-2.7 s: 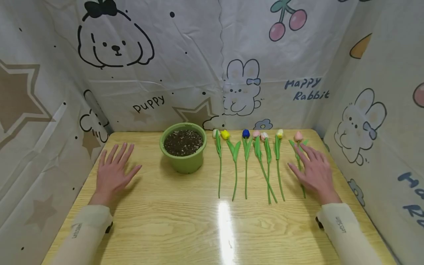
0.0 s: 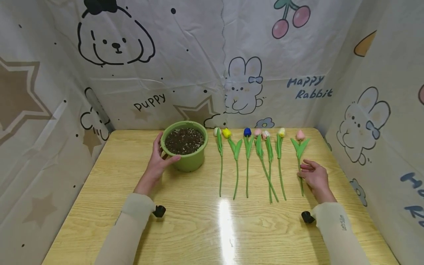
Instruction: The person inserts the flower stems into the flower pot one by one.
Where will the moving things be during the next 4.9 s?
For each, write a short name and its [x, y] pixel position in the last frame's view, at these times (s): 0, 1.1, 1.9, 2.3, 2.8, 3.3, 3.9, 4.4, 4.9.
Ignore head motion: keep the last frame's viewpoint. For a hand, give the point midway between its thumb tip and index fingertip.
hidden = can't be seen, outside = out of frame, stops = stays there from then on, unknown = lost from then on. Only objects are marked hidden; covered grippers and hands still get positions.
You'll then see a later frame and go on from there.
pink artificial tulip: [299, 158] [301, 159] [295, 155] [291, 147] [281, 137] [265, 127] [244, 112] [227, 103] [214, 101]
right hand: [297, 166] [297, 165] [293, 160] [288, 155] [278, 147] [262, 140] [239, 129] [223, 120] [208, 119]

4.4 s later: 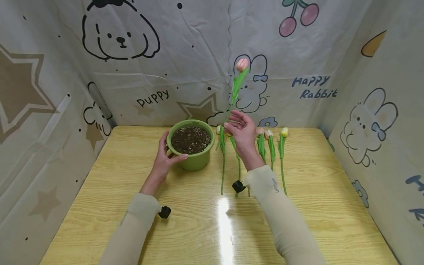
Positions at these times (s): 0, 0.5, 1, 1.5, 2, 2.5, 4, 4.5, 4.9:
pink artificial tulip: [233, 102] [219, 99] [204, 98] [199, 98] [192, 96] [183, 97] [173, 105] [172, 108] [169, 110]
right hand: [227, 118] [212, 117] [200, 116] [195, 115] [189, 112] [184, 113] [177, 121] [177, 124] [176, 127]

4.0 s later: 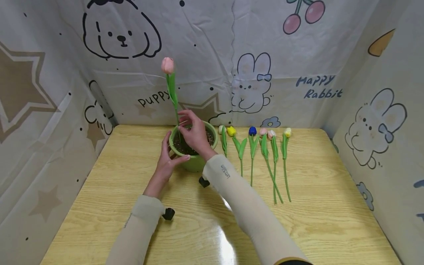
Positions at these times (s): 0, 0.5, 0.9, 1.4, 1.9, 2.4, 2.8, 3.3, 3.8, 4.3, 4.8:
pink artificial tulip: [175, 105] [174, 107] [171, 109] stops
right hand: [179, 120] [179, 124] [178, 127] [178, 128] [179, 130] [178, 130] [176, 128] [176, 126] [177, 128] stops

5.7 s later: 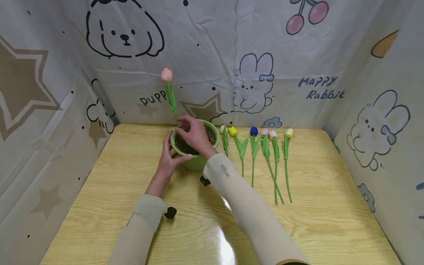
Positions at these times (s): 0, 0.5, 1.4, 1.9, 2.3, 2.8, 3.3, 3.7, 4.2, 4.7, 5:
cream-yellow artificial tulip: [286, 159] [286, 159] [286, 159] [286, 159] [286, 159] [286, 159] [286, 159] [286, 158] [289, 147] [280, 134] [272, 125]
right hand: [178, 124] [199, 118] [281, 145] [294, 160] [290, 162] [284, 164] [283, 165] [283, 164] [285, 155] [275, 146] [266, 139]

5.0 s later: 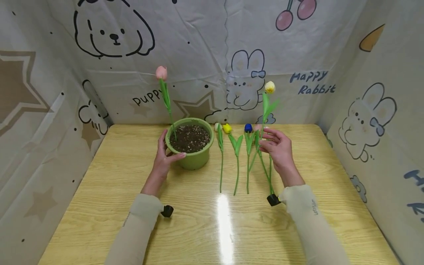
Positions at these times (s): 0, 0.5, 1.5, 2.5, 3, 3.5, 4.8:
cream-yellow artificial tulip: [264, 121] [236, 101] [203, 88] [195, 90] [189, 93] [185, 96] [180, 102]
right hand: [259, 135] [231, 118] [200, 106] [193, 107] [190, 109] [187, 112] [184, 120]

